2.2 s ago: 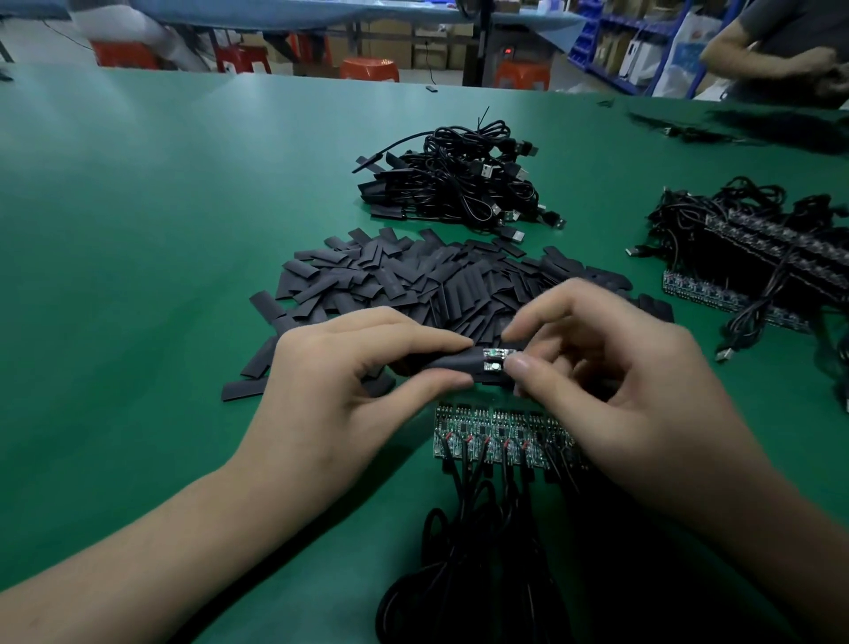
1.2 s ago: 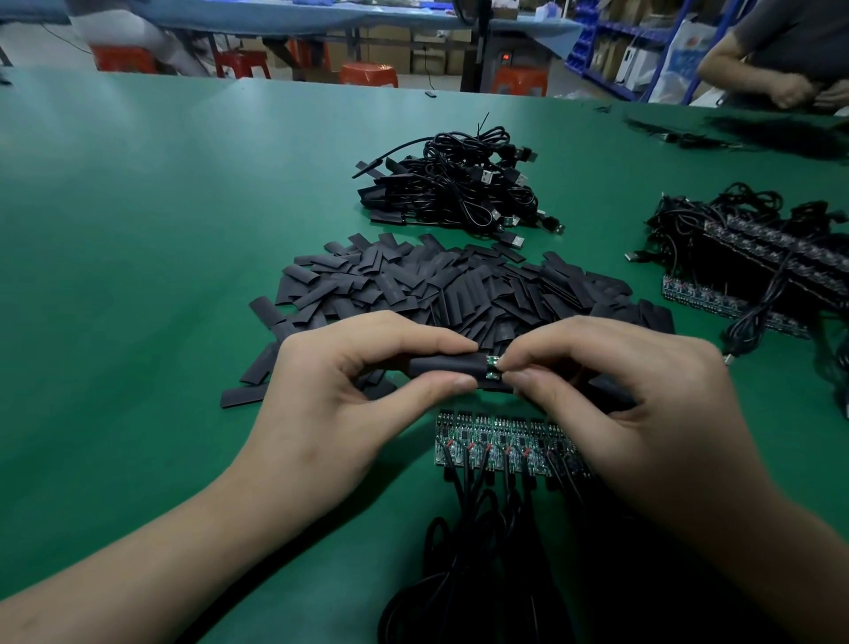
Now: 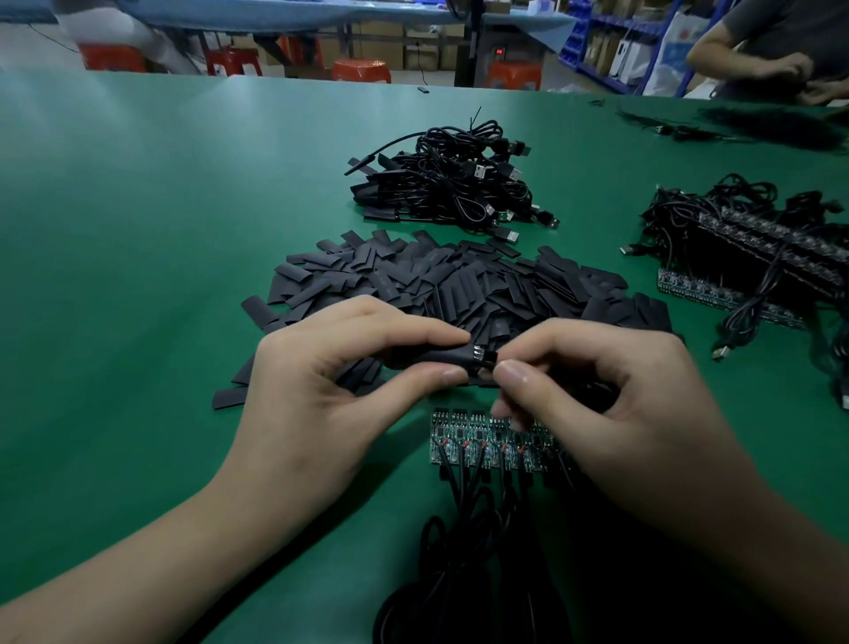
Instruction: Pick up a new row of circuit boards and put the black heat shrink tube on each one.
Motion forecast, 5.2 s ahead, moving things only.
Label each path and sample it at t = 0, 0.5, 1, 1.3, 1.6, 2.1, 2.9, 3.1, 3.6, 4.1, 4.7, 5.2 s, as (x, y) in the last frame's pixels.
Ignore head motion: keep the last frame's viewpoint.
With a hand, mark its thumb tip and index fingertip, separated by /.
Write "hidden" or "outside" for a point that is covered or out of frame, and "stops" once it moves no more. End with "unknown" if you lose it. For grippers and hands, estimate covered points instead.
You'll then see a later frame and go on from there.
row of circuit boards with cables: (496, 442) (496, 442) (496, 442) (496, 442) (496, 442) (496, 442) (496, 442) (496, 442) (496, 442) (496, 442) (495, 440) (488, 415)
black USB cable with circuit board: (488, 357) (485, 353) (478, 363) (475, 367) (471, 367) (472, 362) (451, 374) (449, 381) (469, 371) (468, 384) (449, 113) (380, 144)
black heat shrink tube: (444, 356) (445, 338) (454, 325) (451, 323) (446, 329) (449, 323) (442, 339) (439, 348) (449, 334) (404, 321) (401, 97) (362, 154)
left hand: (457, 368)/(458, 330) (451, 349)/(441, 290) (475, 358)/(446, 256) (459, 375)/(437, 278) (459, 372)/(432, 282) (468, 358)/(424, 260) (444, 373)/(430, 309) (413, 344)/(418, 305) (471, 362)/(431, 280) (436, 327)/(387, 266) (517, 456)/(469, 406) (466, 402)/(461, 378)
right hand: (497, 366)/(490, 385) (501, 354)/(498, 365) (493, 366)/(487, 362) (489, 379)/(484, 368) (487, 380)/(479, 364) (479, 376)/(476, 379) (462, 389)/(467, 360) (463, 389)/(468, 373) (478, 386)/(472, 364) (481, 410)/(487, 403) (464, 117)/(461, 113) (395, 157)/(383, 149)

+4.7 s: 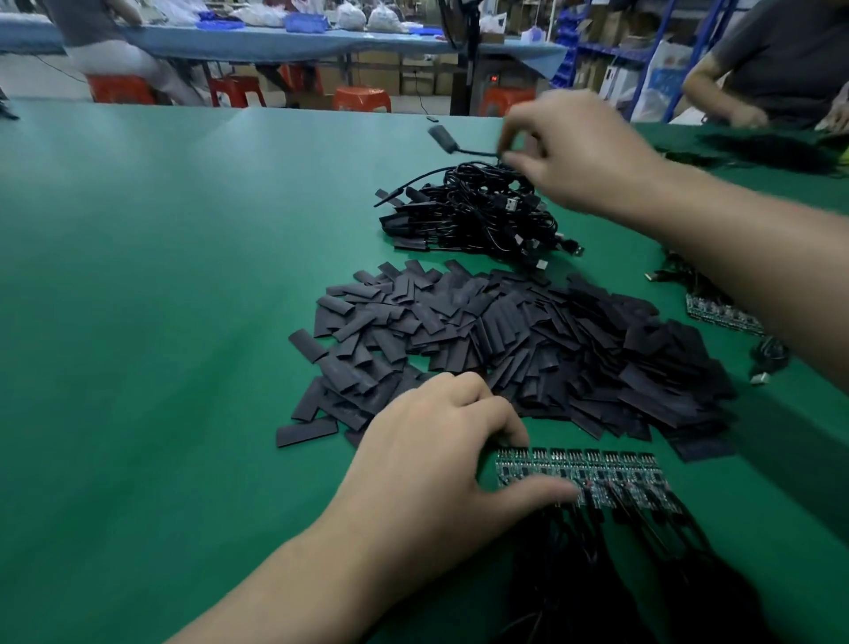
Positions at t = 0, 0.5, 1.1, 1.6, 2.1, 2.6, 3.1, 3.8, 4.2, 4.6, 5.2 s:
row of circuit boards with cables: (584, 478) (575, 455) (565, 445) (573, 449) (575, 448) (572, 491) stops
black USB cable with circuit board: (494, 155) (435, 185) (484, 167) stops
black heat shrink tube: (443, 138) (407, 192) hidden hidden hidden hidden hidden hidden hidden hidden hidden
black USB cable with circuit board: hidden hidden (520, 482) (526, 490) (524, 490) (494, 442) (494, 448) (573, 427) (596, 428) (732, 368) (589, 372)
left hand: (602, 493)/(532, 439) (533, 436)/(529, 412) (545, 434)/(525, 392) (550, 421)/(549, 371) (559, 413)/(560, 361) (500, 347)/(477, 311) (502, 359)/(482, 323) (587, 480)/(543, 400) (528, 492)/(554, 414) (553, 513)/(568, 456) (487, 420)/(478, 393)
right hand: (503, 156)/(499, 152) (439, 195)/(426, 187) (529, 433)/(534, 443) (541, 432)/(543, 446) (548, 425)/(554, 442) (521, 518)/(515, 474) (585, 544)/(583, 527) (533, 479)/(544, 505) (558, 468)/(554, 502) (783, 320)/(708, 352) (583, 381)/(596, 424)

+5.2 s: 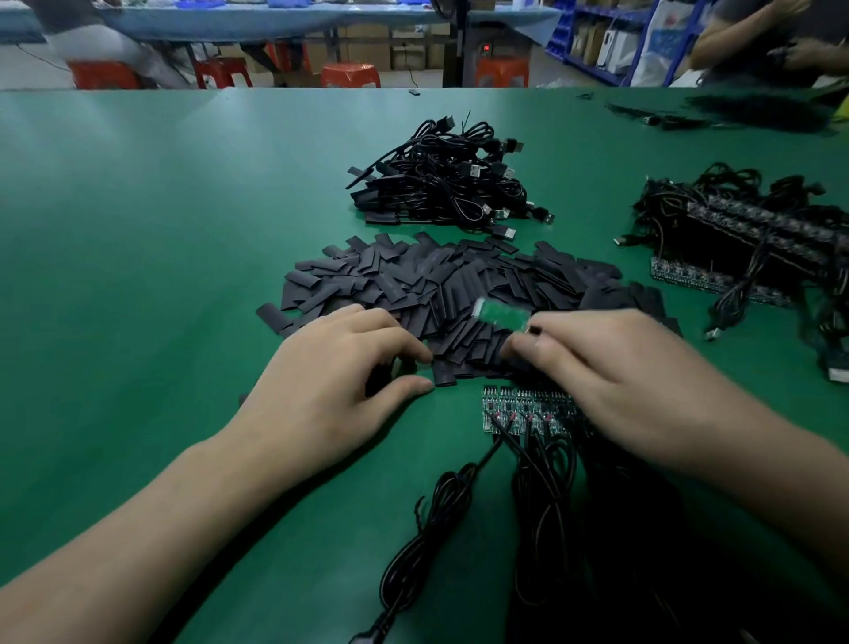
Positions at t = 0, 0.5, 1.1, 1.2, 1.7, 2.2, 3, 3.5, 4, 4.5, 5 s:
black USB cable with circuit board: (528, 328) (486, 380) (536, 314) (537, 316) (533, 316) (518, 326) (520, 353) (517, 361) (504, 370) (497, 356) (496, 352)
black heat shrink tube: hidden (411, 373) (458, 338) (477, 363) (466, 352) (441, 336) (445, 353) (444, 359) (462, 374) (456, 355) (442, 348)
left hand: (437, 379)/(432, 355) (441, 376)/(455, 359) (428, 343)/(436, 332) (449, 366)/(460, 355) (479, 361)/(465, 322) (450, 348)/(440, 301) (458, 367)/(450, 318) (454, 374)/(451, 325) (472, 387)/(481, 330) (460, 354)/(462, 297) (473, 364)/(471, 299)
right hand: (518, 335)/(538, 378) (474, 412)/(511, 414) (495, 332)/(499, 344) (492, 338)/(501, 351) (502, 331)/(482, 356) (521, 333)/(500, 357) (515, 359)/(517, 389) (517, 362)/(515, 396) (498, 380)/(492, 410) (510, 359)/(507, 357) (511, 346)/(508, 350)

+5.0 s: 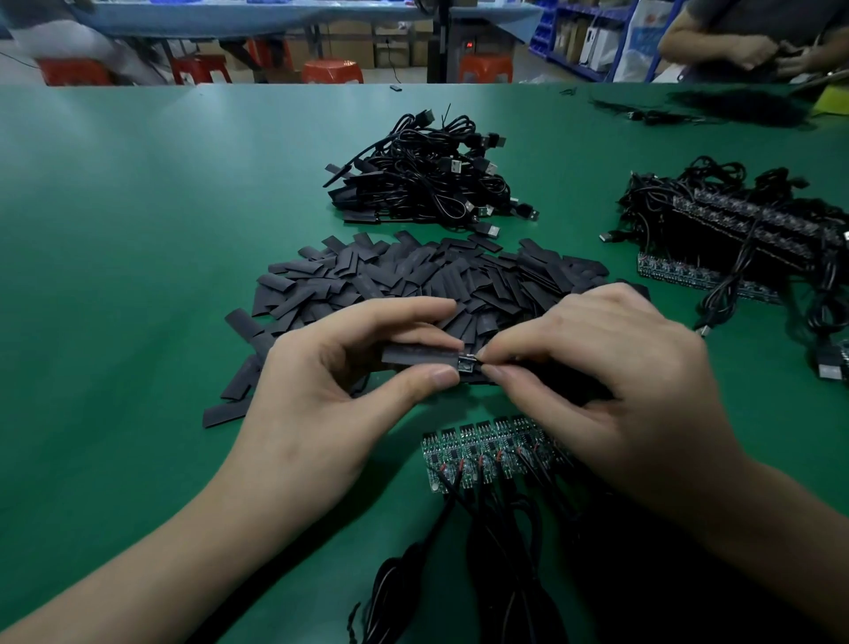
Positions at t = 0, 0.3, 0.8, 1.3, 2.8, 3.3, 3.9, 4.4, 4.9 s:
row of circuit boards with cables: (494, 453) (494, 453) (494, 453) (494, 453) (499, 448) (489, 430) (475, 408) (479, 414) (486, 414)
black USB cable with circuit board: (476, 361) (474, 363) (471, 362) (465, 366) (643, 264) (414, 44) (426, 110) stops
black heat shrink tube: (419, 356) (421, 358) (423, 352) (440, 329) (536, 181) (384, 79) hidden hidden hidden
left hand: (452, 373)/(450, 302) (454, 378)/(453, 309) (450, 366)/(444, 310) (460, 361)/(422, 288) (502, 415)/(470, 413) unknown
right hand: (494, 352)/(491, 357) (492, 355)/(487, 364) (477, 374)/(480, 378) (472, 366)/(487, 376) (582, 190)/(571, 199) (403, 46)/(402, 44) (368, 195)/(369, 227) (445, 409)/(447, 414) (454, 410)/(461, 419)

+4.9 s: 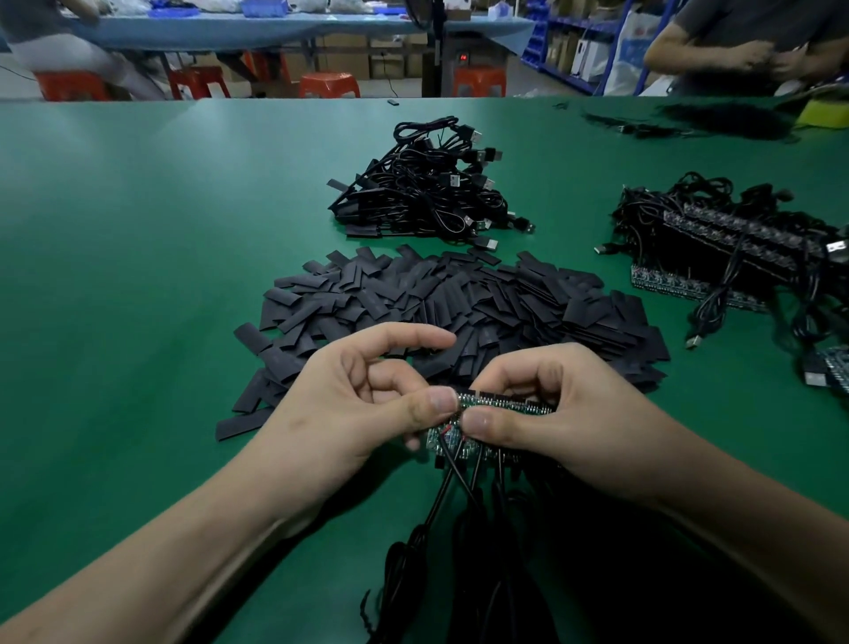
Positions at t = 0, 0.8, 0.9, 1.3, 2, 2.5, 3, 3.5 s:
row of circuit boards with cables: (491, 425) (493, 470) stops
black USB cable with circuit board: (455, 465) (463, 399) (464, 400) (500, 410) (506, 381) (465, 414) (487, 375) (488, 360)
black heat shrink tube: hidden hidden hidden hidden (362, 371) (383, 373) (433, 396) (445, 392)
left hand: (458, 411)/(461, 352) (477, 404)/(458, 353) (480, 405)/(458, 348) (385, 335)/(393, 322) (389, 382)/(382, 354) (432, 367)/(423, 333) (475, 411)/(473, 356) (461, 403)/(446, 358)
right hand: (459, 421)/(466, 429) (475, 376)/(446, 407) (463, 378)/(438, 430) (484, 427)/(461, 438) (475, 386)/(492, 394) (457, 416)/(468, 424) (471, 397)/(471, 385) (483, 363)/(485, 382)

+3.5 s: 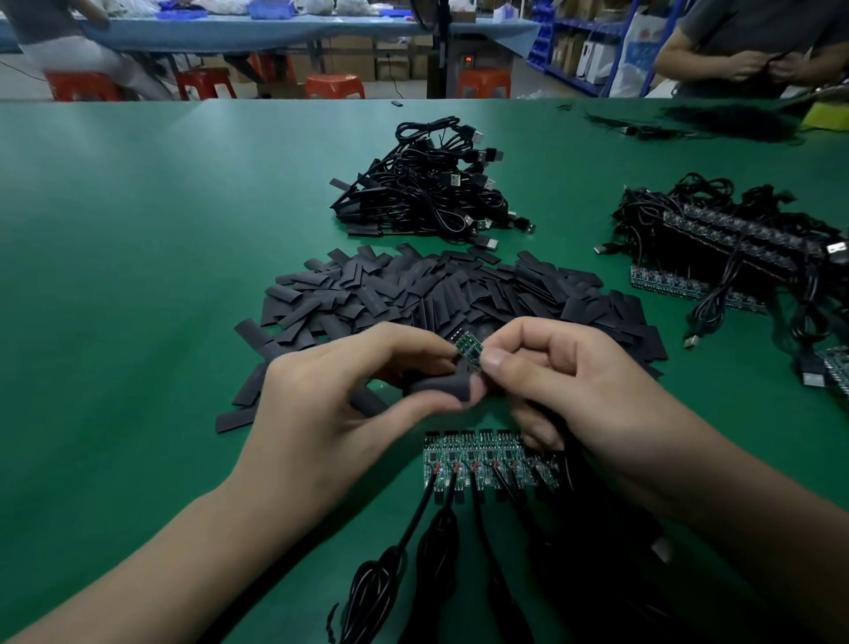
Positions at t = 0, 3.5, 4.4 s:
black USB cable with circuit board: (483, 356) (481, 395) (482, 386)
left hand: (455, 398)/(442, 353) (462, 419)/(462, 356) (463, 394)/(456, 359)
right hand: (478, 358)/(480, 378) (486, 399)/(485, 394) (485, 394)/(480, 375)

